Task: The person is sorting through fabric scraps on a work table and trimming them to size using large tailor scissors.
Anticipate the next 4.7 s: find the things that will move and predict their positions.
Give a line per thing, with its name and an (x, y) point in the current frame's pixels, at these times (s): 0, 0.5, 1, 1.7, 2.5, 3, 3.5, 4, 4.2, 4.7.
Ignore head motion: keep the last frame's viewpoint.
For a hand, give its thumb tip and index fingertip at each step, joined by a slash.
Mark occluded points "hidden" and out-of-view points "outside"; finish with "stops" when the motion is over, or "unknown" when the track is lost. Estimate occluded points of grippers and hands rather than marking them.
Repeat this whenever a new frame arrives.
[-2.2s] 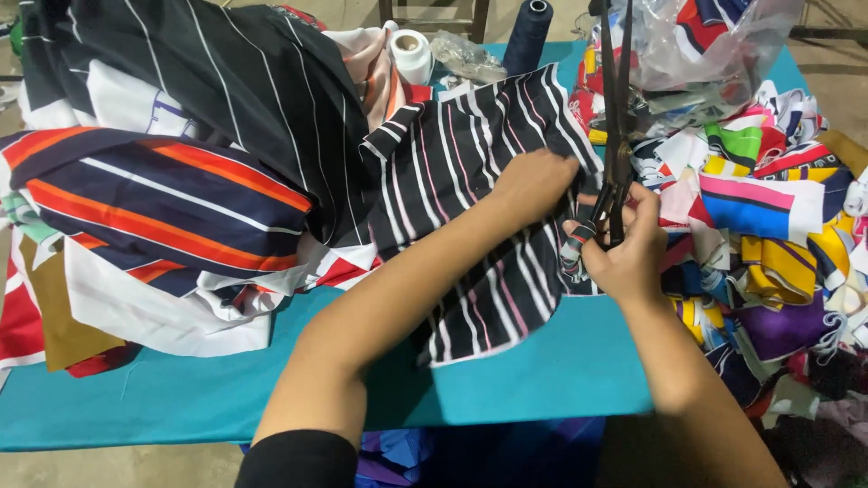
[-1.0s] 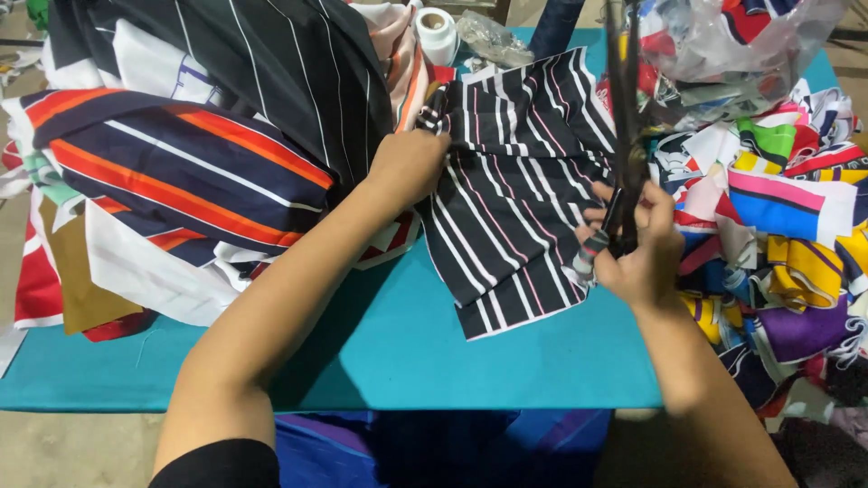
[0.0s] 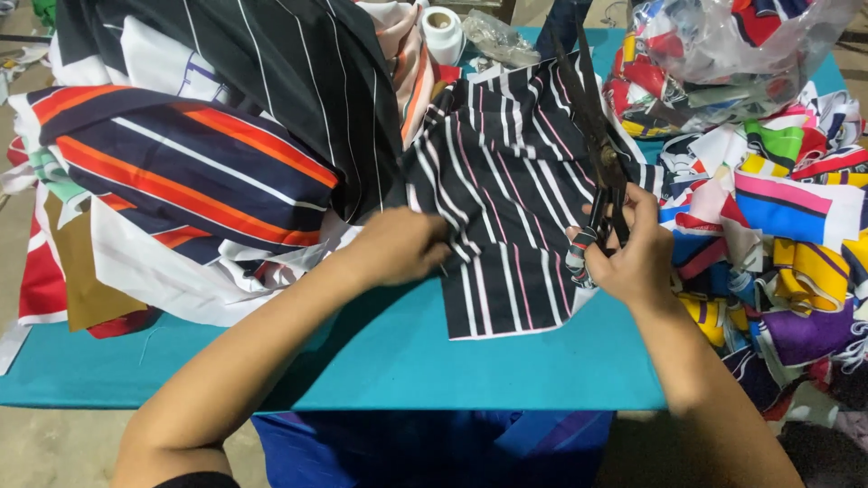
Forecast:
black fabric piece with white and pink stripes: (513, 201) (517, 200) (518, 197) (519, 191) (514, 191) (522, 176) (518, 174) (523, 173) (524, 173) (519, 164)
left hand: (446, 248)/(432, 241) (444, 182)/(424, 165) (447, 131)/(431, 95) (459, 206)/(438, 196) (480, 261)/(505, 249) (501, 254)/(524, 227) (494, 274)/(517, 232) (489, 262)/(504, 206) (484, 256)/(509, 227) (486, 257)/(507, 232)
right hand: (571, 231)/(613, 190) (572, 235)/(612, 191) (590, 232)/(611, 188) (593, 228)/(619, 186) (583, 227)/(615, 187) (590, 226)/(624, 182) (596, 229)/(623, 178) (575, 237)/(617, 191) (568, 236)/(606, 192) (585, 222)/(626, 185)

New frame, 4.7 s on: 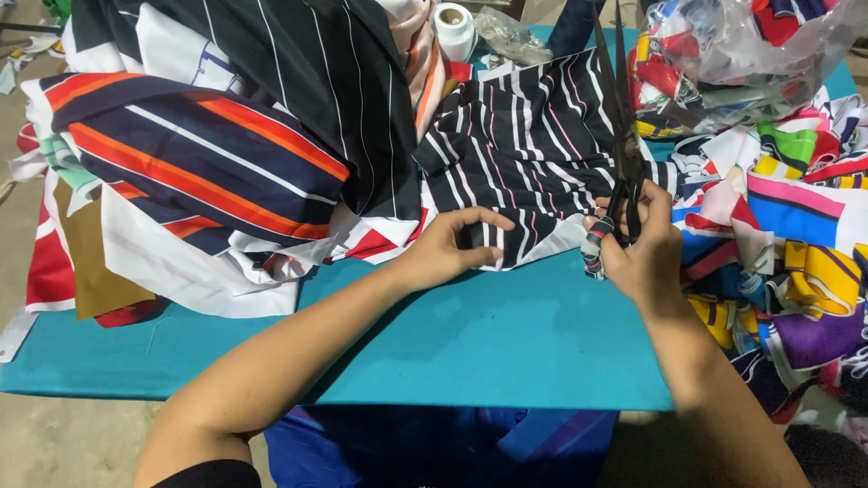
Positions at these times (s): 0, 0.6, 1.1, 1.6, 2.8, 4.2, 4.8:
large black tailor scissors: (629, 156) (660, 160) (657, 157) (667, 142) (525, 286) (505, 272) (514, 281)
black fabric piece with white and pink stripes: (529, 163) (534, 159) (534, 156) (540, 156) (556, 164) stops
left hand: (494, 254)/(515, 230) (498, 239)/(510, 219) (488, 250)/(511, 211) (503, 215)/(519, 181) (487, 192)/(492, 142) (491, 217)/(496, 132) (470, 155)/(486, 133)
right hand: (593, 222)/(635, 185) (617, 224)/(653, 186) (620, 226)/(646, 189) (621, 222)/(644, 190) (570, 353)/(518, 312) (497, 352)/(497, 293) (525, 370)/(513, 310)

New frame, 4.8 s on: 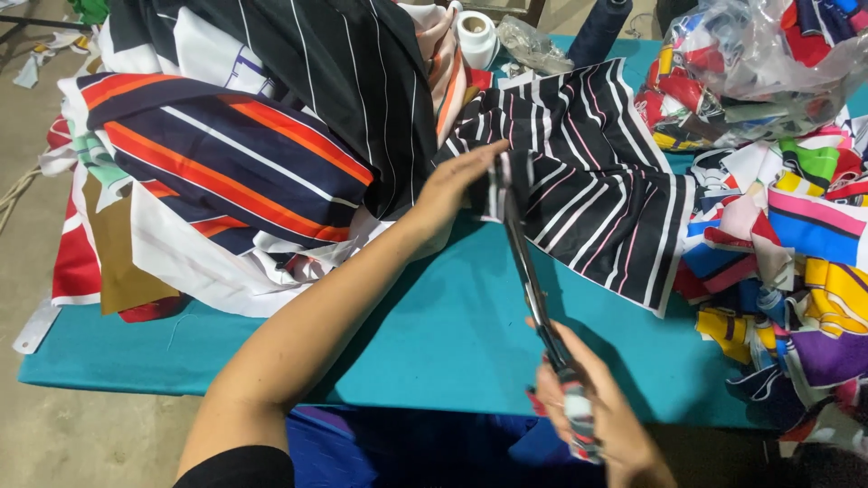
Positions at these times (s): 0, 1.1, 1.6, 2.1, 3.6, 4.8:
large black tailor scissors: (533, 291) (663, 172) (686, 166) (637, 158) (635, 156) (642, 171)
black fabric piece with white and pink stripes: (576, 176) (565, 171) (562, 166) (547, 206) hidden (550, 205)
left hand: (493, 165)/(508, 143) (485, 190)/(512, 166) (528, 255)/(552, 244) (501, 346)/(541, 344) unknown
right hand: (543, 381)/(531, 321) (630, 248)/(655, 193) (690, 203)/(703, 183) (651, 243)/(633, 193) (605, 218)/(636, 190) (605, 224)/(645, 195)

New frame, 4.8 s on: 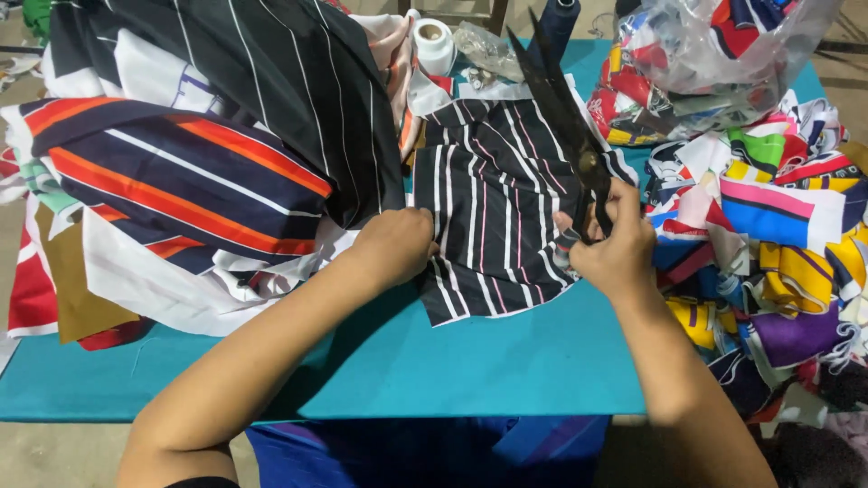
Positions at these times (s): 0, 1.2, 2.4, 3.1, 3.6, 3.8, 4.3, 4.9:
large black tailor scissors: (590, 165) (549, 178) (554, 191) (524, 226) (535, 311) (527, 314) (497, 286) (467, 256)
black fabric piece with white and pink stripes: (509, 203) (518, 183) (519, 167) (515, 166) (525, 169) stops
left hand: (433, 240)/(417, 224) (455, 229)/(489, 229) (460, 230)/(486, 214) (457, 207)/(469, 181) (458, 210)/(459, 172) (455, 210)/(456, 168) (455, 209)/(451, 157) (453, 210)/(433, 146)
right hand: (560, 220)/(594, 189) (564, 248)/(569, 200) (544, 259)/(544, 190) (607, 305)/(504, 248) (632, 375)/(526, 329) (627, 376)/(519, 332) (571, 346)/(490, 310) (484, 317)/(456, 283)

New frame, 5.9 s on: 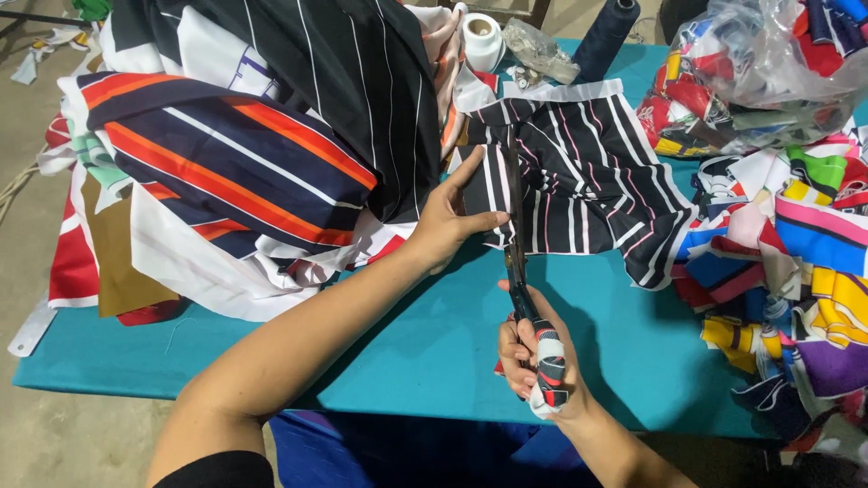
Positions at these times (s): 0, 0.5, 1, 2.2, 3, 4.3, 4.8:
large black tailor scissors: (515, 260) (516, 263) (521, 263) (518, 267) (687, 259) (622, 215) (656, 195)
black fabric piece with white and pink stripes: (575, 176) (575, 175) (576, 175) (575, 175) (569, 176) (574, 187) (578, 196)
left hand: (505, 220)/(483, 147) (506, 223)/(483, 148) (512, 228)/(487, 152) (511, 234)/(492, 153) (494, 199)/(505, 189) (506, 251)/(543, 207) (525, 255)/(548, 251)
right hand: (507, 337)/(498, 286) (517, 333)/(501, 286) (515, 338)/(505, 286) (507, 320)/(500, 285) (636, 336)/(693, 259) (595, 242)/(630, 190) (614, 242)/(662, 184)

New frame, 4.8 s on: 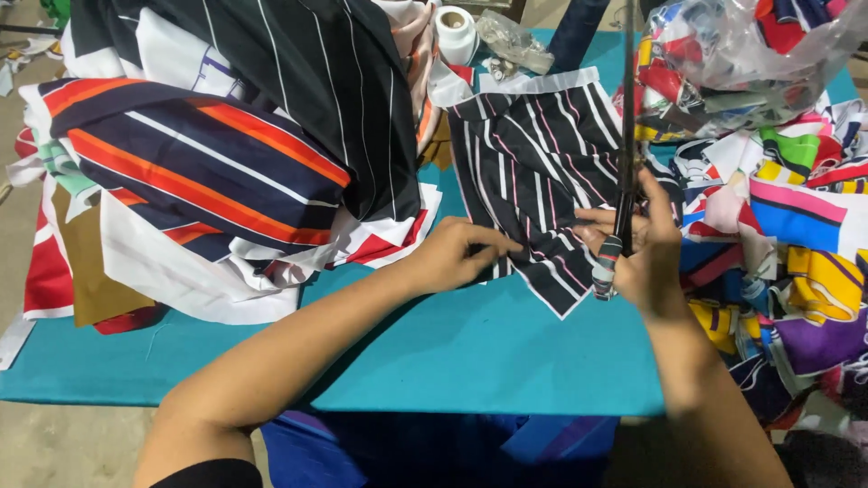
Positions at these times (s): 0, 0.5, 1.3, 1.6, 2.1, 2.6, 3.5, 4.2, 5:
large black tailor scissors: (627, 183) (591, 178) (573, 207) (572, 228) (548, 232) (511, 209) (502, 211) stops
black fabric piece with white and pink stripes: (549, 187) (553, 177) (554, 153) stops
left hand: (499, 248)/(522, 243) (501, 209)/(541, 224) (486, 160)/(491, 115) (478, 149)/(476, 107) (492, 164)/(483, 106) (494, 168)/(470, 91) (493, 175)/(478, 95) (476, 132)/(470, 90) (479, 145)/(473, 95)
right hand: (587, 231)/(632, 172) (608, 247)/(572, 189) (598, 259)/(557, 206) (617, 267)/(552, 221) (636, 273)/(538, 246) (542, 268)/(499, 241) (506, 260)/(489, 236) stops

